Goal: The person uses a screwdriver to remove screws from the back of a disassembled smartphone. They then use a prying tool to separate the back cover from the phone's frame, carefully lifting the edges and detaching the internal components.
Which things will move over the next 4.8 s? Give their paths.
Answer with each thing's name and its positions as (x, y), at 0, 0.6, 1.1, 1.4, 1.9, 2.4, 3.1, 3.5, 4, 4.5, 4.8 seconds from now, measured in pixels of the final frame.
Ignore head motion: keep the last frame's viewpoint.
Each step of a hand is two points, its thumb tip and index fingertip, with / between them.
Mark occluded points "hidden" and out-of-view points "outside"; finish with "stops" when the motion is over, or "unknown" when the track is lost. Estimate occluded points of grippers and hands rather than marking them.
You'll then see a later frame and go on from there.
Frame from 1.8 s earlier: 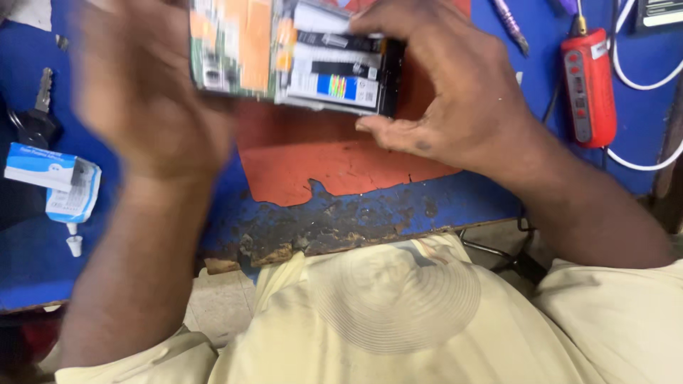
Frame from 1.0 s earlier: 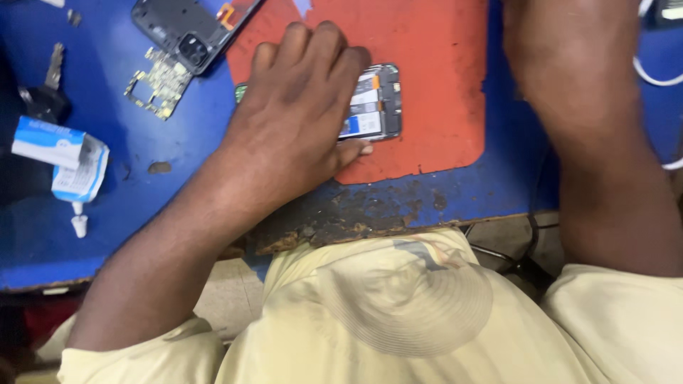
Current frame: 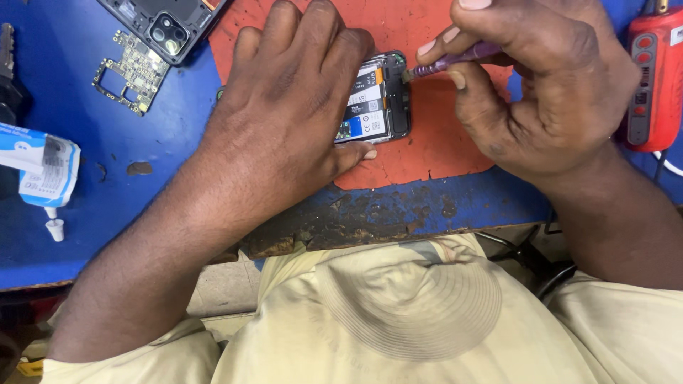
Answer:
opened smartphone: (316, 103) (319, 104) (311, 110) (309, 111) stops
purple precision screwdriver: (459, 58) hidden hidden hidden hidden hidden (452, 83) (447, 85) hidden hidden hidden
left hand: (362, 157)/(366, 45) (361, 157)/(368, 48) (366, 132)/(377, 52) (363, 103)/(373, 72) (368, 105)/(379, 68) (365, 110)/(382, 71) (372, 98)/(380, 78) (375, 99)/(383, 80) (379, 94)/(381, 77) (368, 97)/(380, 73) (374, 93)/(374, 78)
right hand: (440, 79)/(464, 44) (437, 74)/(409, 89) (438, 81)/(395, 82) (407, 89)/(384, 84) (449, 89)/(392, 71) (439, 65)/(399, 64) (477, 55)/(448, 38) (477, 46)/(440, 25) (424, 94)/(395, 106) (432, 70)/(398, 85) (452, 73)/(403, 79)

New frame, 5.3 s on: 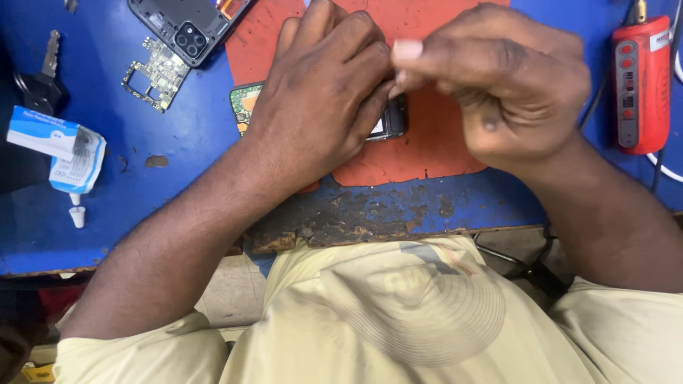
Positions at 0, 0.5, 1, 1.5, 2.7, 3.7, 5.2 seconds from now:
purple precision screwdriver: hidden (453, 70) (443, 74) (435, 80) hidden hidden (490, 20)
left hand: (395, 91)/(391, 69) (397, 104)/(396, 87) (372, 67)/(356, 68) (356, 51)/(349, 56) (360, 74)/(364, 60) (366, 90)/(357, 81) (345, 46)/(347, 38)
right hand: (462, 72)/(416, 53) (463, 56)/(453, 48) (441, 60)/(429, 49) (438, 71)/(431, 54) (413, 104)/(391, 106) (455, 97)/(405, 87) (506, 43)/(499, 27)

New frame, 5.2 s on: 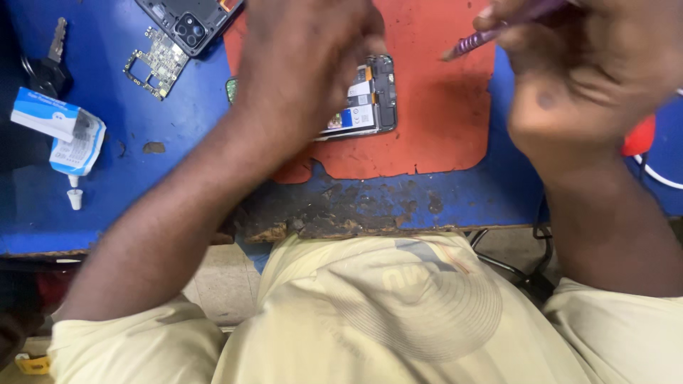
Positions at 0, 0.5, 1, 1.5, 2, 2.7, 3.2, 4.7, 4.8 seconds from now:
opened smartphone: (313, 102) (313, 102) (313, 102) (314, 117) (349, 71) (368, 83) (370, 84) stops
purple precision screwdriver: (504, 28) (508, 35) (513, 41) (517, 47) stops
right hand: (514, 52)/(511, 35) (491, 59)/(454, 31) (497, 50)/(491, 34) (378, 154)/(353, 63) (376, 116)/(420, 42) (411, 74)/(419, 65) (414, 81)/(424, 70) (417, 74)/(427, 56) (416, 73)/(430, 58)

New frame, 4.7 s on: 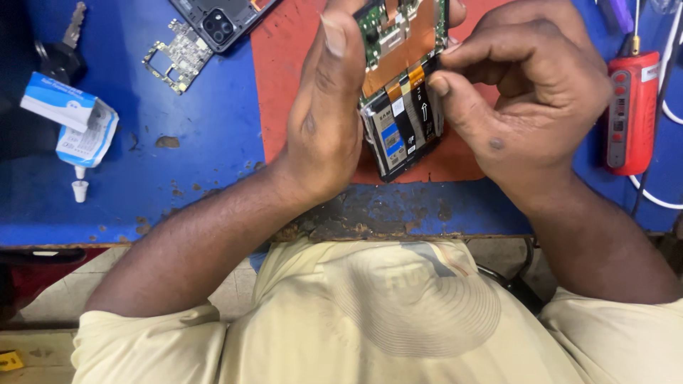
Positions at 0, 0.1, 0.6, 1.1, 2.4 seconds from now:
opened smartphone: (401, 81) (406, 83) (412, 84) (410, 86) (381, 71)
left hand: (327, 37)/(415, 10) (340, 56)/(412, 7) (366, 86)/(427, 19) (348, 78)/(420, 17) outside/(370, 2)
right hand: (448, 79)/(460, 62) (447, 78)/(462, 64) (445, 76)/(465, 62) (445, 84)/(466, 76) (437, 83)/(416, 44)

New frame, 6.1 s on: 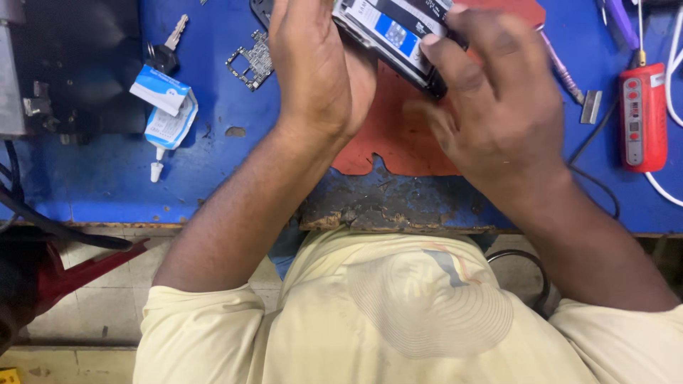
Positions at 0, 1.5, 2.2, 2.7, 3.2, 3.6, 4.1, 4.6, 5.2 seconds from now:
opened smartphone: hidden outside (416, 2) (412, 1) outside (439, 3) (439, 4) (437, 2) (433, 4)
black charging cable: (593, 181) (474, 130) (473, 137) (474, 125) (613, 140) (615, 140) (614, 140) (613, 142) (609, 138)
right hand: (432, 98)/(452, 44) (444, 67)/(444, 41) (445, 66)/(442, 46) (436, 75)/(435, 5) (420, 100)/outside (423, 95)/outside (419, 96)/outside (418, 96)/outside (419, 100)/outside

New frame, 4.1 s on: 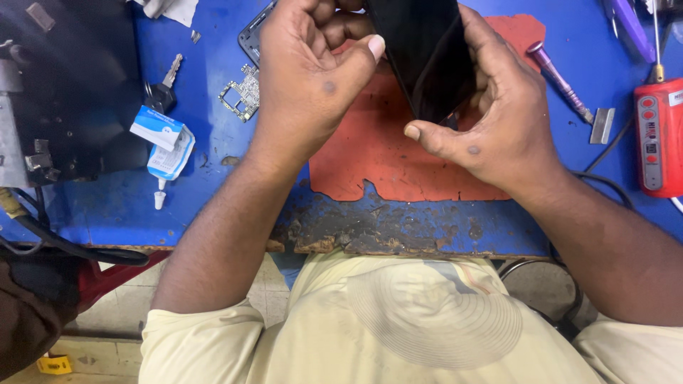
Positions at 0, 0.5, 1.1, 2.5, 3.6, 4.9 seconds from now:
opened smartphone: (418, 45) (417, 43) (413, 45) (407, 48) (390, 50) (397, 50)
black charging cable: (602, 180) (602, 181) (598, 177) (596, 171) (595, 169) (596, 165)
left hand: (372, 43)/outside (371, 38)/(358, 3) (361, 29)/(356, 8) outside/(349, 15) outside outside
right hand: (406, 132)/(456, 8) (406, 130)/(459, 11) (409, 133)/(467, 13) (406, 139)/(456, 16) (413, 148)/(440, 20) (414, 143)/(446, 18)

